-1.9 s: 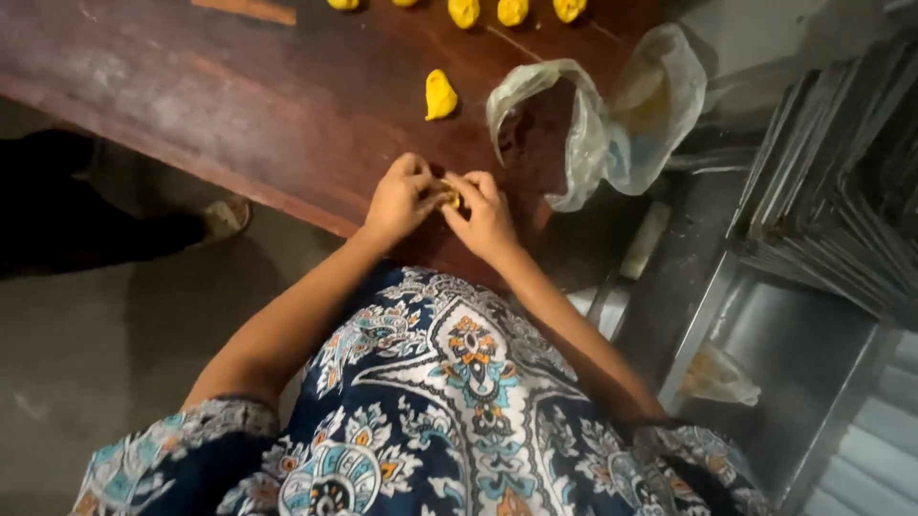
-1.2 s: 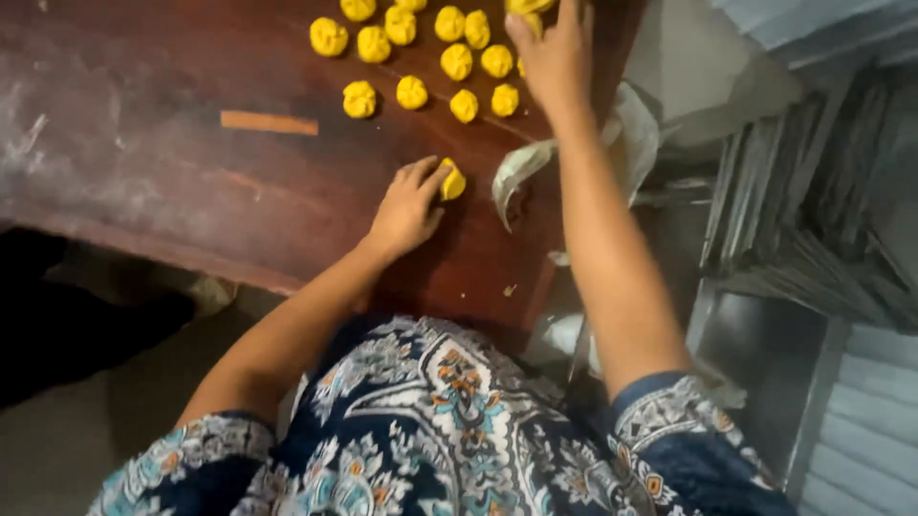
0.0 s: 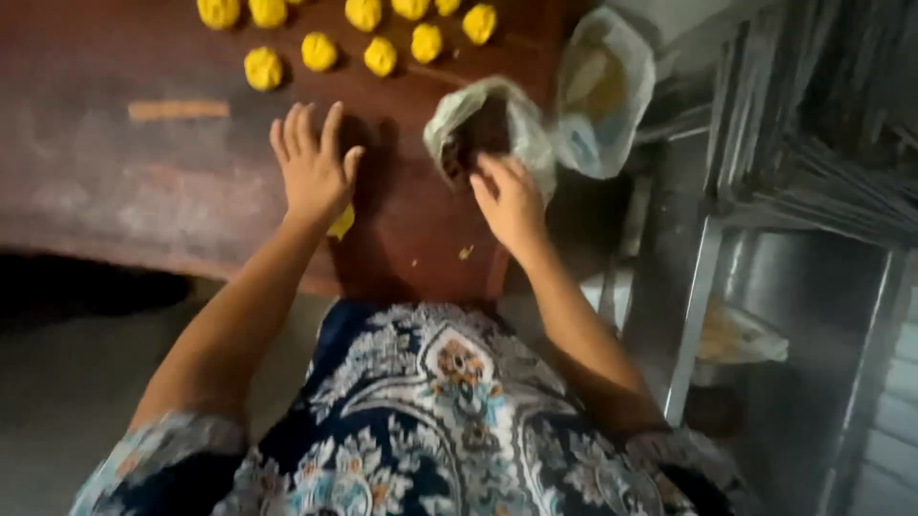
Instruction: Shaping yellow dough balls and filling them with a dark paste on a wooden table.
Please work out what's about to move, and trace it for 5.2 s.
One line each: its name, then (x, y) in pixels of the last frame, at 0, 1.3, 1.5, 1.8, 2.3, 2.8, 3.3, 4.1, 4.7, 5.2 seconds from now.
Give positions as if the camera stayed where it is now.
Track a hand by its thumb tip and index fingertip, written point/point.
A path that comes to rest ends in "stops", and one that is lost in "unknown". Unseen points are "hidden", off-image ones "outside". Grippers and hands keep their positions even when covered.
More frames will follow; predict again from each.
yellow dough piece: (341, 221) (323, 212) (356, 203) (379, 223) (384, 235) (349, 245) (344, 244) (336, 259) outside outside
left hand: (359, 147)/(336, 106) (324, 213)/(321, 194) (352, 195)/(355, 180) (386, 219)/(392, 193) (392, 245)/(397, 195) (356, 239)/(358, 216) (360, 247)/(362, 234) (250, 312)/(232, 293) (206, 169)/(181, 138) outside
right hand: (475, 179)/(483, 157) (480, 146)/(474, 140) (442, 179)/(433, 163) (400, 215)/(413, 176) (415, 244)/(414, 208) (380, 246)/(382, 206) (378, 240)/(381, 234) (367, 248)/(350, 234) outside (442, 181)/(440, 162)

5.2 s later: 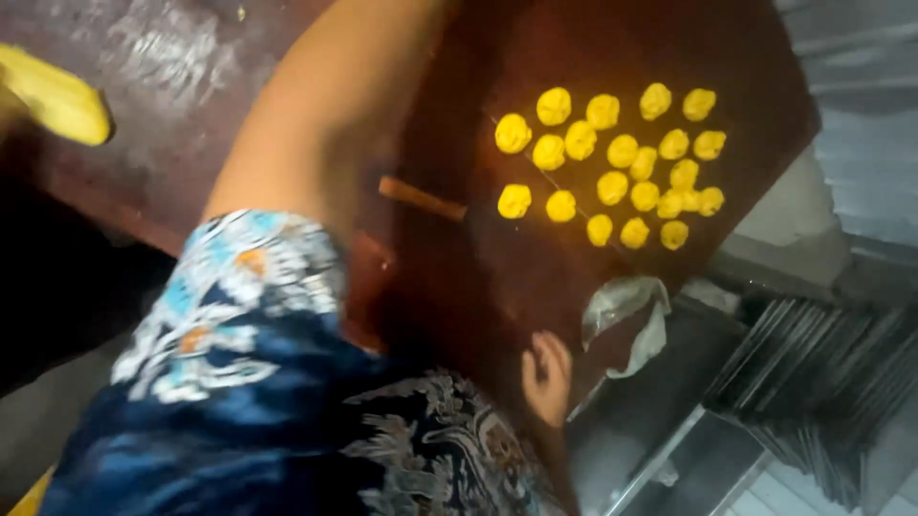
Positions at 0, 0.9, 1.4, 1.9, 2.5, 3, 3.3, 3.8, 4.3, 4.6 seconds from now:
yellow dough piece: hidden (468, 189) (456, 322) (456, 322) (493, 339) (476, 344) (484, 344) (460, 373) (451, 376) (445, 378)
yellow dough piece: hidden (488, 162) (483, 445) stops
round yellow dough piece: hidden (497, 165) (473, 309) (516, 335) (616, 400) (569, 387) stops
oblong yellow dough piece: hidden (490, 193) (495, 373) (495, 373) (507, 396) (518, 418) (607, 461) (552, 432) stops
yellow dough piece: hidden (519, 122) (478, 350) (353, 291) (351, 305) stops
yellow dough piece: hidden (514, 134) (480, 370) (385, 297) (364, 334) stops
left hand: (454, 54)/outside (461, 189)/(491, 128) (455, 315)/(446, 281) (345, 257)/(328, 245) (511, 370)/(520, 353) (478, 367)/(494, 341) (481, 371)/(506, 344) (457, 387)/(466, 369) (486, 340)/(507, 312) (470, 328)/(477, 299)
right hand: (528, 354)/(536, 337) (507, 355)/(509, 340) (496, 320)/(508, 296) (513, 320)/(522, 305) (604, 356)/(610, 338) (491, 371)/(504, 361) (568, 387)/(581, 374) (535, 402)/(550, 385) (555, 425)/(562, 411) (541, 387)/(562, 370)

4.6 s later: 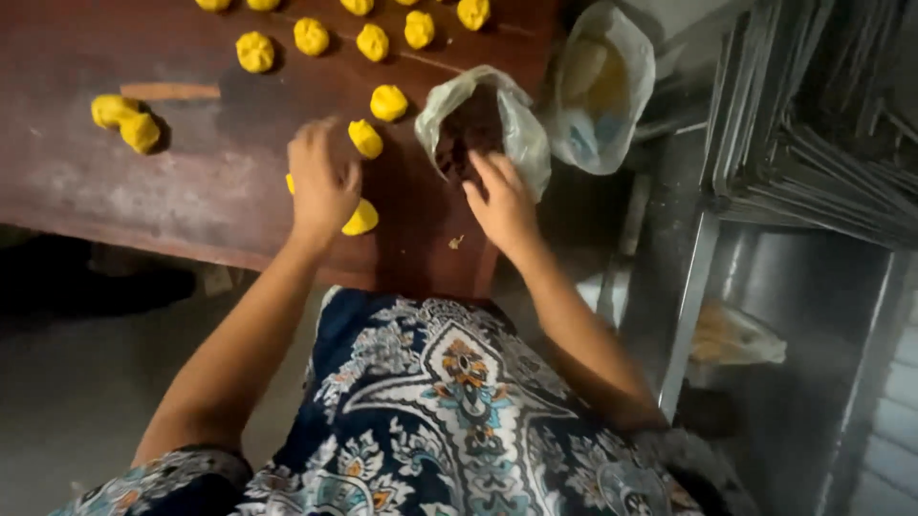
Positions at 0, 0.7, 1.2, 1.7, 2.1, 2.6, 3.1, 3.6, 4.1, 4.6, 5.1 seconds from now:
yellow dough piece: (359, 218) (389, 223) (395, 173) (397, 185) (386, 178) (382, 181) (390, 192) (409, 205) (392, 199) (400, 203) (475, 46)
yellow dough piece: (291, 183) (291, 183) (291, 183) (291, 183) (291, 183) (291, 183) (291, 183) (291, 183) (291, 183) (291, 183) (312, 191)
left hand: (350, 156)/(332, 119) (391, 224)/(382, 216) (389, 177)/(392, 158) (408, 182)/(406, 169) (381, 172)/(385, 158) (375, 180)/(377, 164) (395, 187)/(392, 171) (416, 224)/(411, 184) (391, 217)/(389, 171) (392, 222)/(394, 196) (337, 211)/(339, 178)
right hand: (466, 185)/(474, 154) (465, 164)/(469, 144) (446, 174)/(437, 155) (420, 196)/(414, 169) (470, 166)/(483, 137) (450, 165)/(454, 151) (413, 190)/(413, 179) (439, 210)/(434, 198) (412, 210)/(411, 191) (408, 213)/(417, 172) (478, 62)/(521, 8)

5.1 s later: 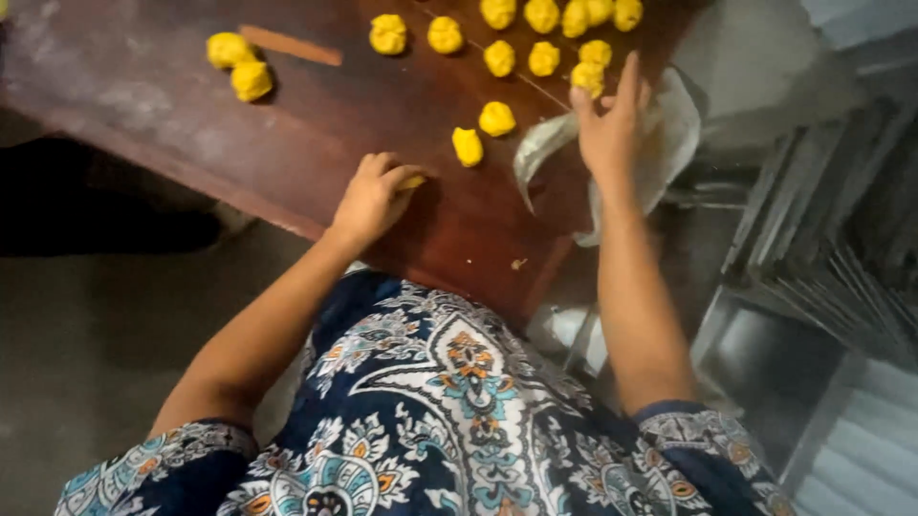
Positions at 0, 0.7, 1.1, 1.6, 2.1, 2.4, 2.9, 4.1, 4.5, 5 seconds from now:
yellow dough piece: (410, 182) (402, 188) (399, 190) (410, 183) (382, 182) (452, 184) (471, 190) (449, 190) (488, 205) (491, 217)
left hand: (406, 200)/(418, 170) (404, 144)/(394, 97) (389, 124)/(376, 82) (400, 182)/(397, 142) (378, 178)/(378, 164) (435, 181)/(449, 163) (470, 190)/(473, 167) (434, 181)/(435, 156) (481, 203)/(487, 182) (469, 229)/(479, 187)
right hand: (579, 93)/(636, 55) (550, 194)/(558, 178) (523, 168)/(547, 151) (535, 174)/(549, 159) (559, 164)/(546, 161) (461, 196)/(461, 185) (477, 213)/(484, 175) (535, 188)/(540, 183) (495, 199)/(508, 177) (486, 229)/(493, 202)

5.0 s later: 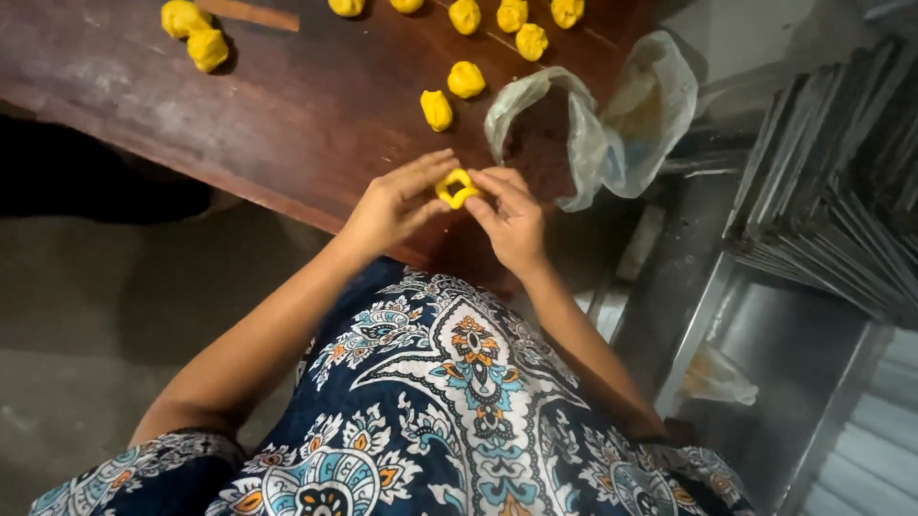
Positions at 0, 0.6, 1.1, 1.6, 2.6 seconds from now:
yellow dough piece: (456, 188) (441, 192) (422, 193) (441, 39) (441, 39)
yellow dough piece: (184, 19) (184, 19) (184, 19) (265, 16) (325, 141)
yellow dough piece: (208, 49) (208, 49) (208, 49) (275, 62) (472, 253)
left hand: (447, 207)/(453, 162) (440, 214)/(445, 168) (334, 135)/(332, 109) (287, 32)/(256, 12) (350, 155)/(313, 111)
right hand: (466, 207)/(471, 178) (453, 208)/(456, 186) (441, 210)/(444, 183) (481, 127)/(515, 70) (479, 218)/(501, 170)

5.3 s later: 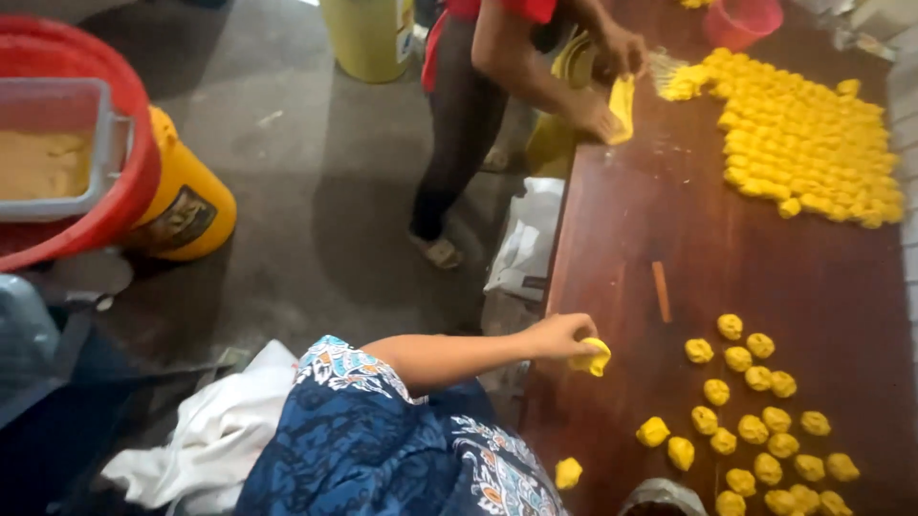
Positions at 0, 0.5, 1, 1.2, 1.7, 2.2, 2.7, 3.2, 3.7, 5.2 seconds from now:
yellow dough piece: (591, 355) (585, 371) (601, 413) (622, 395) (619, 439) (607, 437) (596, 425) (576, 414) (553, 402) (632, 358)
left hand: (597, 355)/(592, 342) (590, 364)/(593, 352) (597, 407)/(604, 393) (614, 383)/(622, 382) (613, 444)/(622, 428) (608, 431)/(615, 421) (593, 421)/(604, 413) (570, 421)/(589, 410) (539, 412)/(567, 386) (624, 363)/(632, 349)

